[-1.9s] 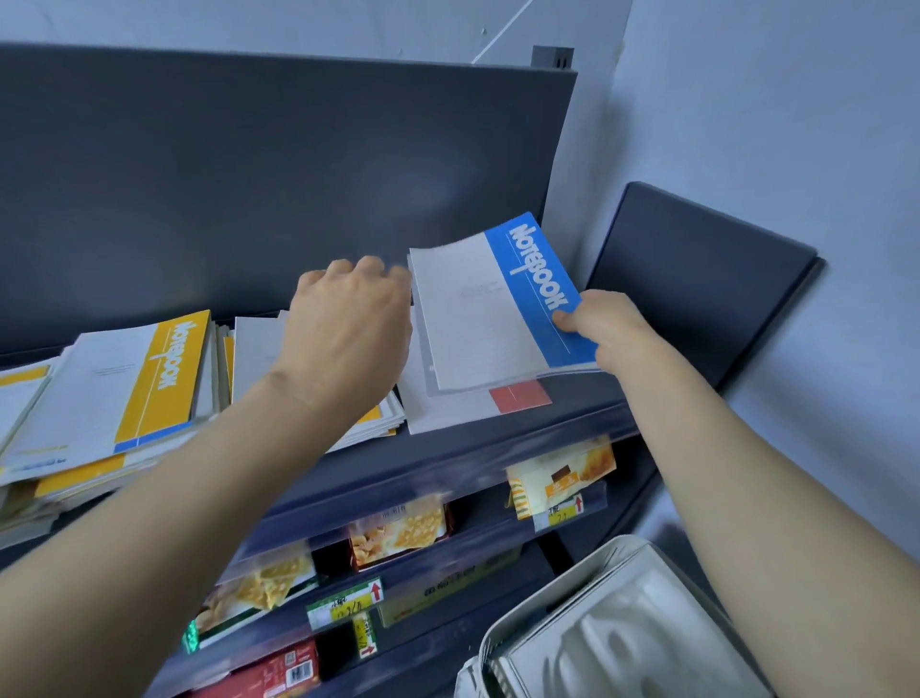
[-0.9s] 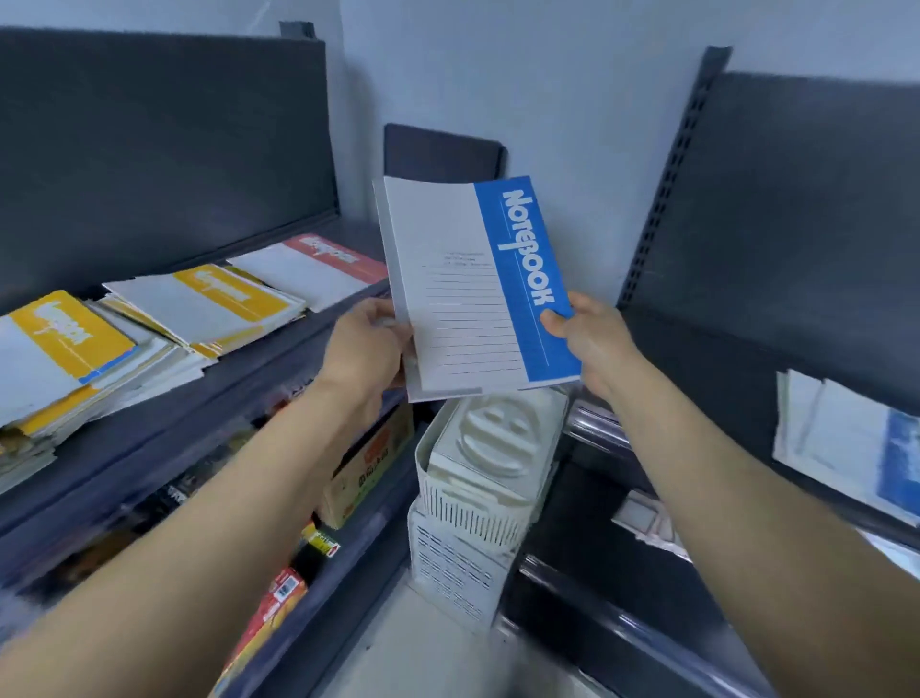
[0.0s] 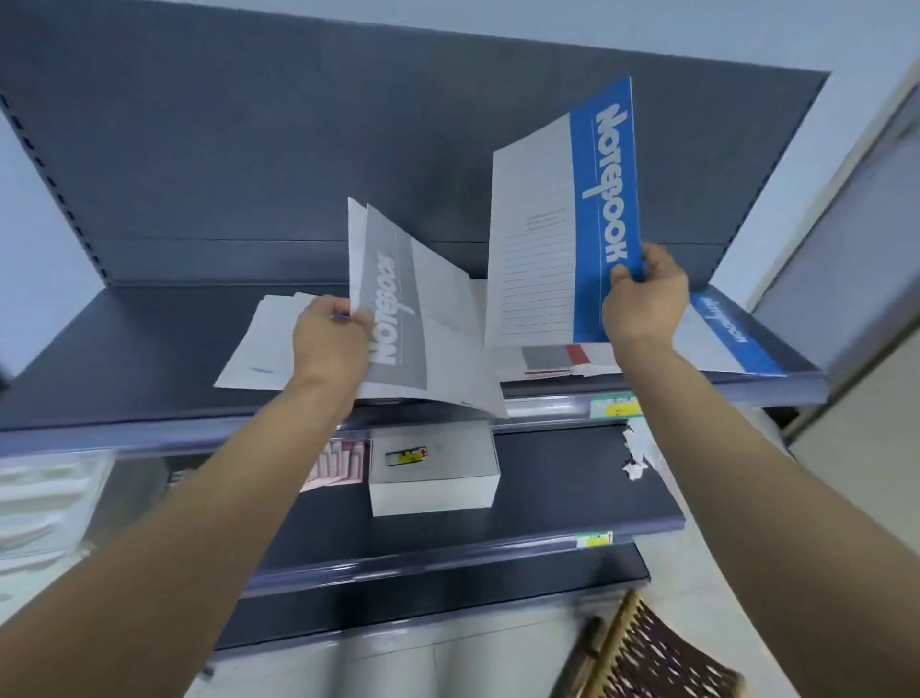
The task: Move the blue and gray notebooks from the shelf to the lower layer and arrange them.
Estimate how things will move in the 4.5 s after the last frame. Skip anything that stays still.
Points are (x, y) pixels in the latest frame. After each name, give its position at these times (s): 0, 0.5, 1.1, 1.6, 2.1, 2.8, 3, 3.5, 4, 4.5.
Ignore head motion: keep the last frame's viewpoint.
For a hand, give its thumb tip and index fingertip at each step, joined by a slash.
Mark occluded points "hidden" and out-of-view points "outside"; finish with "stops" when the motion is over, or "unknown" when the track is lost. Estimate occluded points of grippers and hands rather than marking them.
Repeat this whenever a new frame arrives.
blue-striped notebook: (563, 227) (642, 228) (702, 253) (714, 316) (728, 307) (728, 307) (728, 307) (728, 307) (728, 307) hidden
large gray-striped notebook: (420, 317) (490, 286) (554, 266) (598, 272) (573, 277) (562, 227) (574, 221) (611, 210) (736, 222) (766, 272)
blue-striped notebook: hidden hidden hidden hidden hidden (590, 260) (581, 262) (580, 252) (707, 267) (742, 312)
left hand: (360, 310)/(367, 309) (451, 261)/(455, 260) (535, 238)/(540, 237) (598, 244)/(613, 245) (579, 252)/(590, 253) (476, 276)/(475, 270) (465, 279)/(475, 268) (474, 262)/(479, 254) (615, 270)/(618, 264) (661, 321)/(667, 325)
right hand: (623, 275)/(615, 252) (694, 266)/(688, 248) (750, 281)/(740, 267) (766, 324)/(757, 316) (655, 267)/(648, 292) (661, 234)/(645, 220) (671, 230)/(658, 215) (699, 223)/(688, 207) (836, 243)/(827, 227) (879, 286)/(865, 268)

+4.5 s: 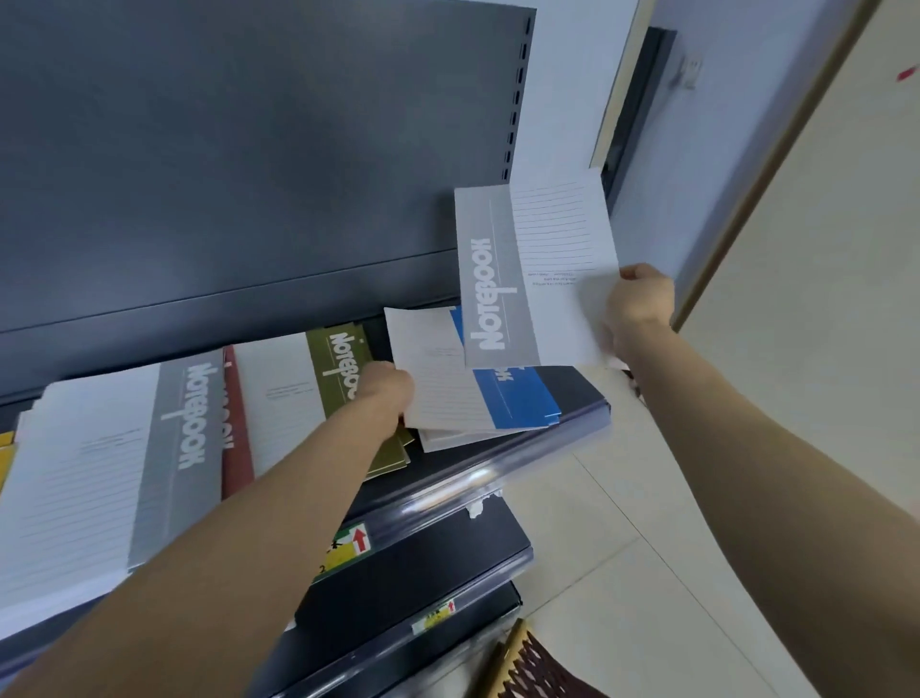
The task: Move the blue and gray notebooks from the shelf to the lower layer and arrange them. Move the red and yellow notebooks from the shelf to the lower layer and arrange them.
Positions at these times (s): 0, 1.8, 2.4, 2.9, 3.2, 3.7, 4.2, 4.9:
large gray-striped notebook: (535, 273) (163, 456) (163, 470) (163, 470) (163, 470) hidden hidden hidden
blue-striped notebook: (463, 374) (405, 343) hidden hidden hidden hidden hidden hidden
left hand: (396, 383)/(407, 383) outside outside unknown
right hand: (626, 298)/(609, 276) (35, 297)/(33, 288) outside unknown

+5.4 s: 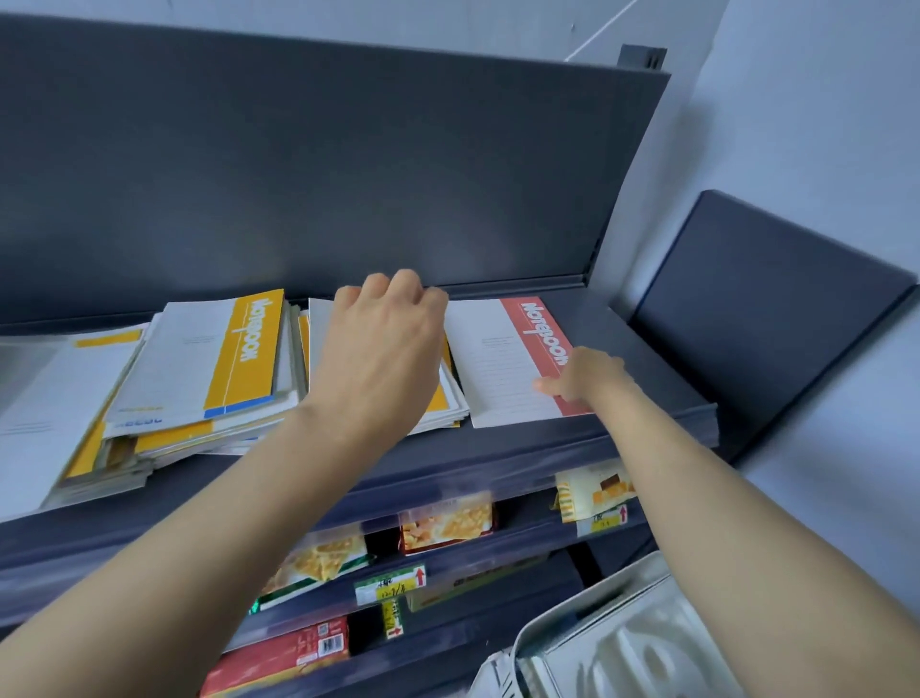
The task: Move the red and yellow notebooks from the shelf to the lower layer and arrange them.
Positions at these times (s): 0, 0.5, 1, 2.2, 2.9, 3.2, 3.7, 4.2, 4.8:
red-striped notebook: (510, 360) (518, 341) (467, 250) (270, 341) (327, 242) (425, 254) (539, 267) (564, 278) outside
yellow-striped notebook: (436, 389) (436, 389) (436, 389) (436, 389) (436, 389) (436, 389) (357, 367) (378, 297) outside
left hand: (402, 346)/(415, 323) (407, 340)/(414, 322) (314, 313)/(316, 300) outside (127, 398)/(108, 375) (242, 396)/(232, 384) (346, 396)/(323, 376) (327, 310)/(345, 303) (678, 657)/(724, 673)
right hand: (530, 379)/(569, 375) (573, 346)/(583, 335) (524, 249)/(535, 244) (285, 340)/(307, 326) (351, 230)/(380, 225) (462, 252)/(489, 245) (581, 259)/(611, 252) (625, 273)/(650, 269) unknown

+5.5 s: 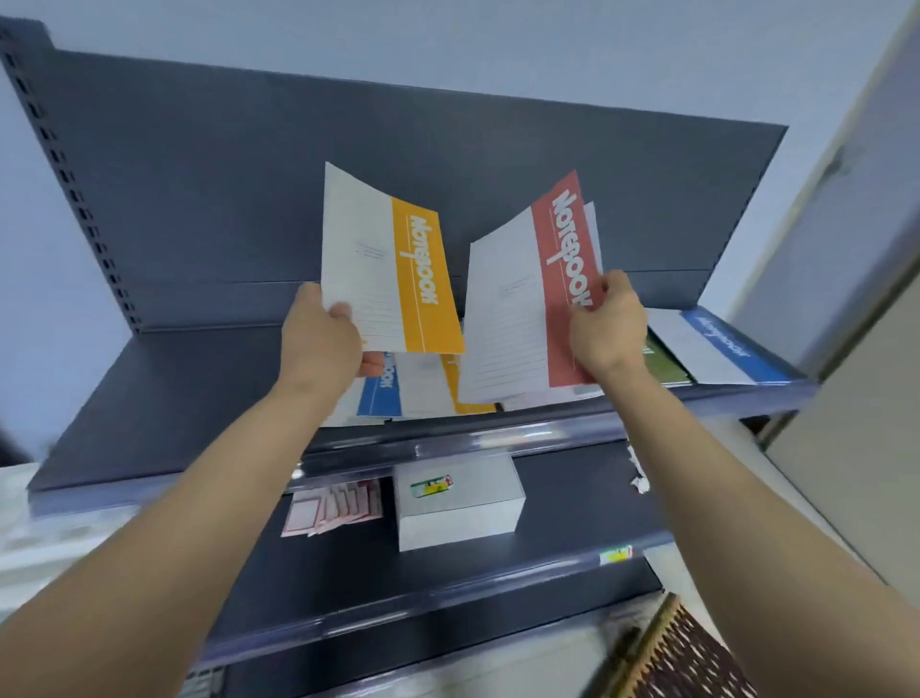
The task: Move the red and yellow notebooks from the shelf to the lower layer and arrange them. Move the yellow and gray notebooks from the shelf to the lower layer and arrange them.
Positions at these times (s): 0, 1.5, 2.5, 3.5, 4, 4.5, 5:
red-striped notebook: (529, 299) (531, 363) (531, 363) hidden hidden hidden hidden
yellow-striped notebook: (385, 271) (472, 289) (476, 336) hidden hidden hidden hidden
left hand: (335, 296)/(344, 294) (404, 322)/(411, 319) (296, 269)/(279, 253) unknown
right hand: (586, 300)/(588, 289) (552, 284)/(552, 286) (371, 219)/(362, 203) unknown

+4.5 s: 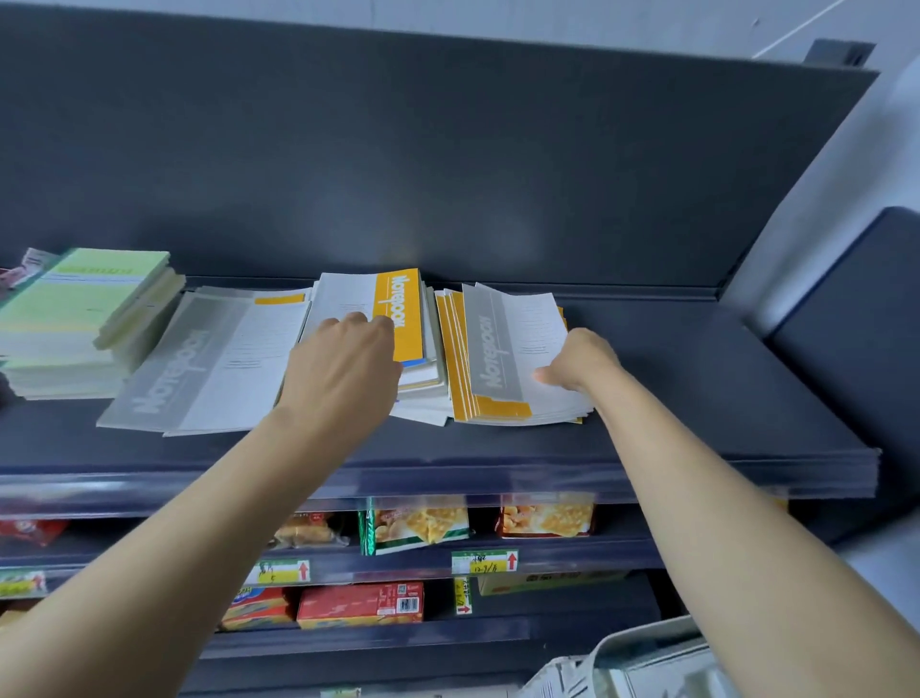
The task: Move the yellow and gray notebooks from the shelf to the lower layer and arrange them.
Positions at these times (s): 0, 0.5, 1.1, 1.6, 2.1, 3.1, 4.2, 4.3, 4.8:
small gray-striped notebook: (515, 345) (541, 321) (559, 260) (599, 270) (630, 275) (638, 278) (642, 270) (636, 273) (651, 277)
bunch of yellow-striped notebooks: (496, 407) (496, 407) (496, 407) (496, 407) (523, 363) (532, 375) (496, 347) (489, 350) (471, 339)
left hand: (394, 346)/(379, 331) (355, 347)/(336, 346) (361, 344)/(322, 340) (511, 382)/(468, 378) (511, 377)/(472, 365) (489, 386)/(473, 366) (417, 359)/(412, 339) (414, 366)/(406, 352) (417, 355)/(413, 335)
right hand: (538, 374)/(562, 366) (599, 341)/(607, 315) (625, 289)/(625, 272) (666, 300)/(667, 278) (702, 307)/(701, 286) (713, 306)/(713, 287) (718, 296)/(718, 275) (713, 300)/(714, 279) (751, 314)/(752, 289)

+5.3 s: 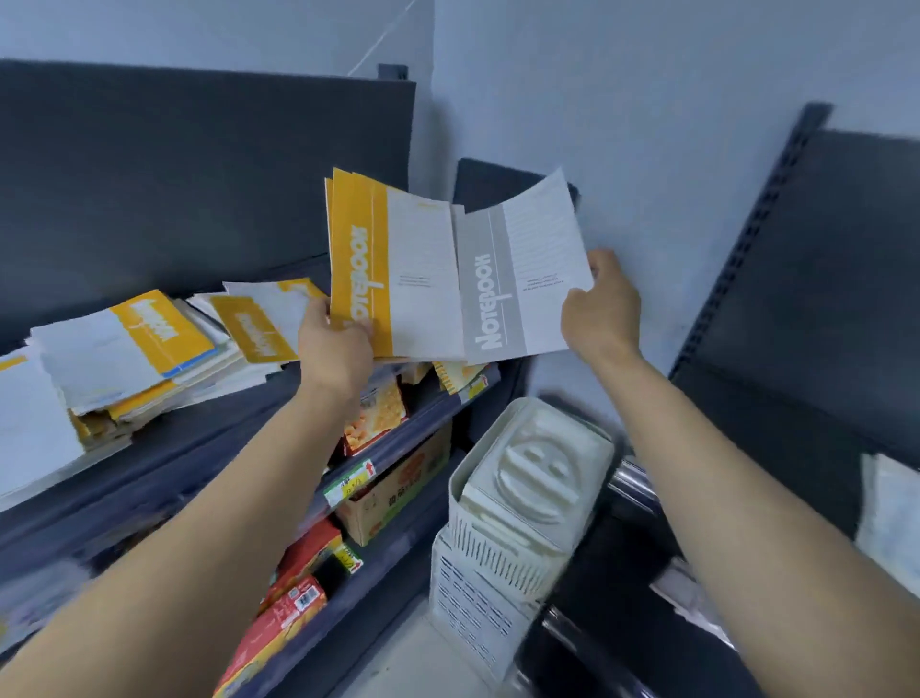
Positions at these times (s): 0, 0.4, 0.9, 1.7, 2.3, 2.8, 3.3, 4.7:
small gray-striped notebook: (523, 276) outside outside outside outside outside outside outside
bunch of yellow-striped notebooks: (394, 271) (706, 344) outside outside outside outside (832, 411) outside
left hand: (355, 312)/(354, 298) (645, 380)/(646, 371) outside outside outside (891, 436)/(898, 435) (787, 446)/(806, 438) outside
right hand: (593, 293)/(579, 268) outside outside outside outside outside outside outside

